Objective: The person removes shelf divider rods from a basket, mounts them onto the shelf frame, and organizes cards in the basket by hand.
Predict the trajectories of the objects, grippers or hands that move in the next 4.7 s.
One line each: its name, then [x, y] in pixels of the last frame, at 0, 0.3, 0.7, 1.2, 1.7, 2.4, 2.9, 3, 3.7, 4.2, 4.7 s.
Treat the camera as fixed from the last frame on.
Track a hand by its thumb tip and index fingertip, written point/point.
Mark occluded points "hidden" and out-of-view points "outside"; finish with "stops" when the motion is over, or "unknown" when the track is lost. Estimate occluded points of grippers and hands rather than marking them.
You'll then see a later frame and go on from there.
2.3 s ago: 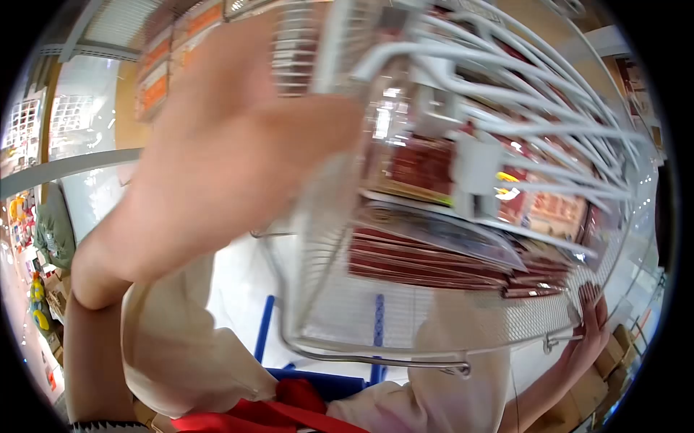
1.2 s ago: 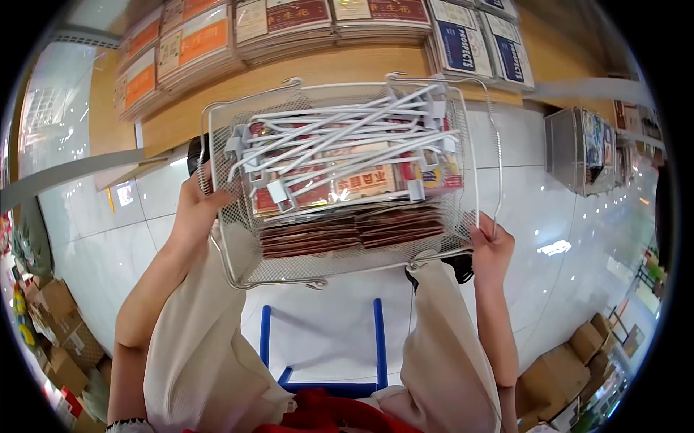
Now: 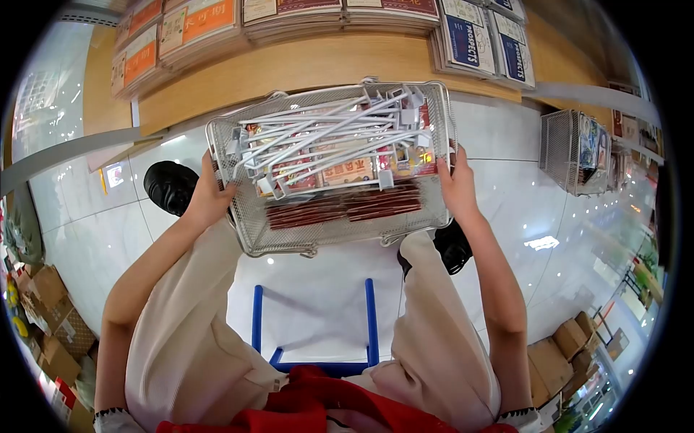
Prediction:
bunch of white divider rods: [325, 121] [325, 121] [332, 122] [349, 118] [319, 204] [32, 121] hidden hidden outside [270, 13] outside
white divider rod: hidden hidden hidden hidden [448, 141] hidden outside outside outside outside outside
white divider rod: hidden hidden hidden hidden hidden hidden hidden hidden hidden [296, 5] outside
left hand: [229, 183]/[219, 144] [268, 173]/[280, 129] [309, 151]/[320, 122] [321, 144]/[325, 116] [364, 178]/[373, 185] unknown
right hand: [439, 159]/[448, 140] [437, 170]/[446, 151] [434, 173]/[448, 158] [437, 190]/[450, 176] [478, 154]/[451, 185] unknown

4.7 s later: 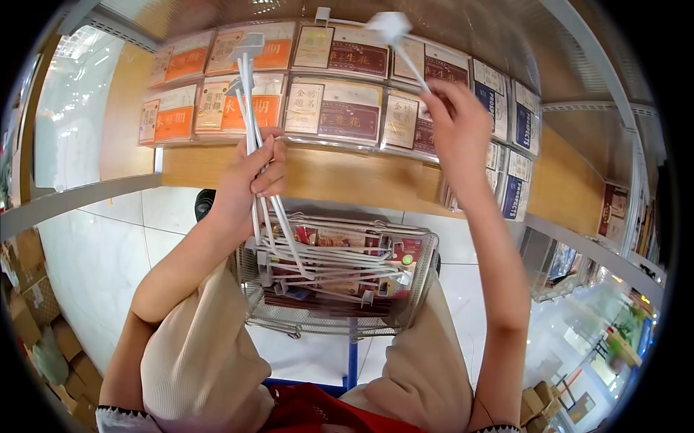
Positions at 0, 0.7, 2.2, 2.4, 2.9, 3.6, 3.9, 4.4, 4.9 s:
bunch of white divider rods: [259, 162] [248, 158] [247, 154] [246, 155] [249, 154] [255, 155] [263, 158] [269, 144] [227, 145]
white divider rod: [427, 91] [399, 42] [399, 41] [398, 40] [397, 38] [396, 36] [390, 37] stops
white divider rod: hidden hidden hidden hidden hidden hidden [268, 126] [284, 125] [403, 58]
left hand: [268, 140]/[279, 132] [263, 149]/[271, 142] [261, 147]/[269, 140] [260, 148]/[269, 140] [264, 149]/[272, 142] [264, 145]/[278, 144] [263, 140]/[284, 139] [272, 142]/[292, 141] [222, 126]/[241, 122]
right hand: [430, 94]/[426, 92] [383, 41]/[380, 39] [414, 41]/[408, 44] [419, 42]/[410, 44] [417, 48]/[416, 42] [415, 37]/[419, 32] [366, 43]/[373, 38] [288, 121]/[280, 139] [387, 58]/[386, 52]

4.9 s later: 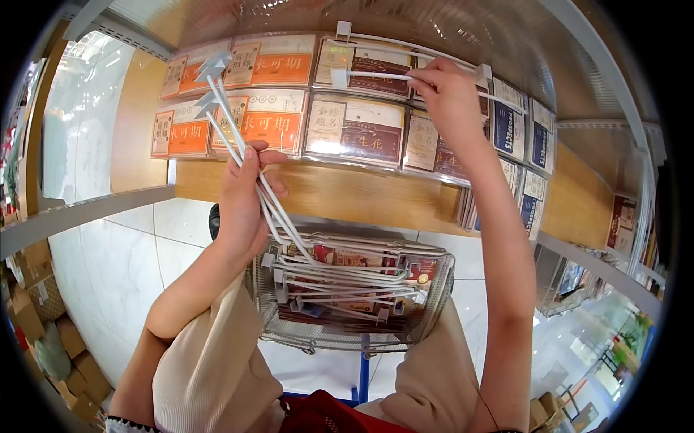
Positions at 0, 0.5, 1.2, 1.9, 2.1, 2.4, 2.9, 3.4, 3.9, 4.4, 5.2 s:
bunch of white divider rods: [249, 168] [260, 167] [265, 167] [285, 168] [283, 167] [278, 166] [279, 167] [285, 168] [301, 169] [291, 181] [224, 134]
white divider rod: [429, 82] [416, 65] [411, 60] stops
white divider rod: hidden hidden hidden hidden hidden hidden hidden hidden [310, 146] [346, 135] [371, 125]
left hand: [245, 148]/[263, 144] [264, 154]/[278, 151] [270, 155]/[283, 152] [289, 160]/[306, 163] [289, 161]/[308, 161] [281, 159]/[301, 159] [284, 160]/[303, 161] [288, 163]/[308, 162] [308, 173]/[322, 167] [305, 172]/[315, 163] [248, 149]/[257, 132]
right hand: [412, 80]/[411, 73] [399, 65]/[400, 58] [407, 58]/[406, 58] [342, 101]/[347, 94] [377, 61]/[382, 50] [397, 56]/[398, 56] [401, 56]/[401, 56] [400, 53]/[405, 51] [315, 110]/[309, 124] [386, 81]/[360, 86] [400, 137]/[392, 131]

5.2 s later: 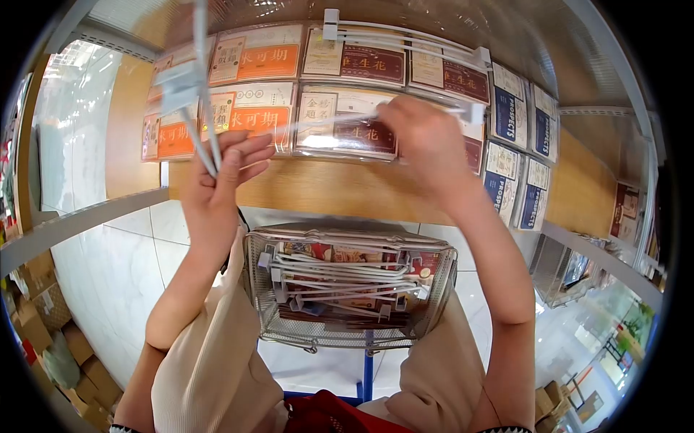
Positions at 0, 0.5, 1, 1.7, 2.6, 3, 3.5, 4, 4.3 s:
bunch of white divider rods: [206, 135] [215, 143] [222, 144] [230, 147] [230, 147] [242, 153] [267, 178] [233, 176] [240, 175]
white divider rod: [363, 116] [411, 57] [409, 58] stops
white divider rod: [204, 81] [215, 94] [222, 92] [235, 92] [233, 92] [250, 95] [297, 114] [441, 64] [418, 72]
left hand: [231, 150]/[242, 131] [235, 156]/[247, 136] [240, 156]/[253, 138] [250, 159]/[261, 141] [251, 160]/[262, 142] [254, 162]/[273, 151] [273, 167]/[302, 164] [229, 152]/[265, 147] [238, 154]/[271, 150]
right hand: [396, 127]/[387, 121] [418, 62]/[416, 56] [416, 60]/[419, 58] [415, 59]/[420, 57] [412, 58]/[417, 56] [411, 58]/[417, 54] [290, 105]/[282, 125] [416, 55]/[412, 47] [391, 63]/[390, 59]

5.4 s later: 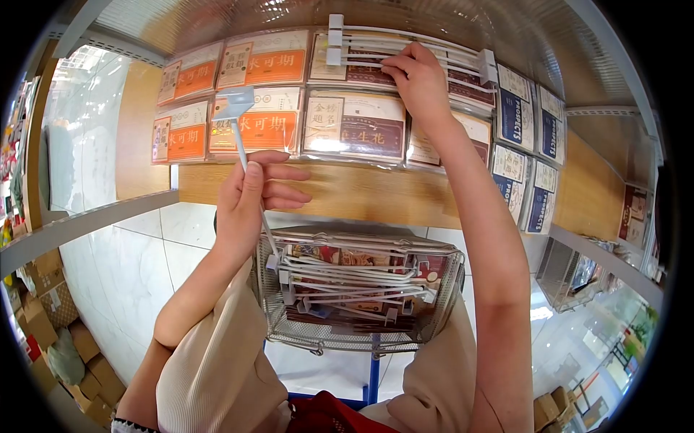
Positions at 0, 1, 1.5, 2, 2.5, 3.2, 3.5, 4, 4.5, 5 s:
bunch of white divider rods: [248, 179] [296, 205] [347, 159] [419, 79] [413, 79] stops
white divider rod: hidden hidden hidden hidden hidden hidden hidden hidden [369, 272] [391, 256]
left hand: [250, 160]/[281, 157] [301, 195]/[320, 213] [298, 184]/[306, 172] [276, 162]/[279, 126] [282, 167]/[287, 132] [284, 169]/[288, 135] [282, 170]/[290, 135] [345, 267]/[346, 259] [343, 281]/[360, 262] [339, 262]/[354, 237]
right hand: [387, 68]/[387, 62] [309, 177]/[298, 172] [369, 162]/[361, 151] [470, 93]/[454, 78] [443, 86]/[437, 79] [435, 84]/[436, 79] [434, 86]/[436, 76] [405, 295]/[404, 277] [411, 300]/[409, 293] [456, 282]/[457, 279]

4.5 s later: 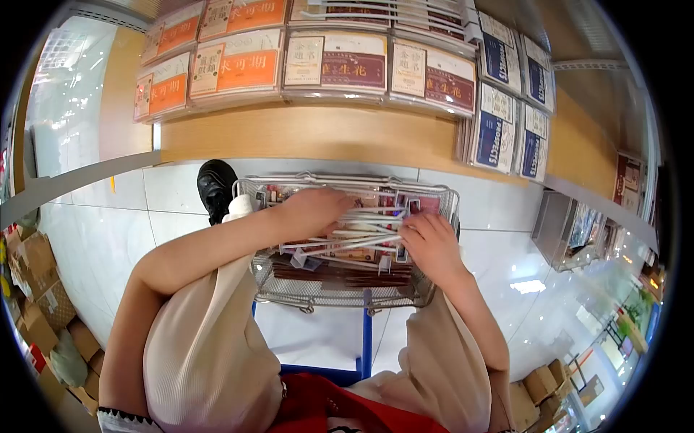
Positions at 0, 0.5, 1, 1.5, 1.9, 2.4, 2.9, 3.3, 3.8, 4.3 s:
white divider rod: [358, 213] [379, 184] [360, 178] [270, 89] outside outside outside outside hidden hidden
left hand: [331, 227]/[348, 204] [324, 189]/[339, 164] [308, 158]/[317, 115] [201, 83]/[205, 59] [148, 87]/[162, 75] [150, 91]/[163, 75] [158, 91]/[172, 73] [166, 92]/[177, 73] [311, 205]/[316, 196] [330, 226]/[346, 208]
right hand: [405, 243]/[403, 233] [453, 216]/[454, 213] [423, 224]/[422, 240] [372, 142]/[358, 128] outside outside outside [233, 2]/outside [414, 231]/[410, 212] [425, 235]/[421, 221]

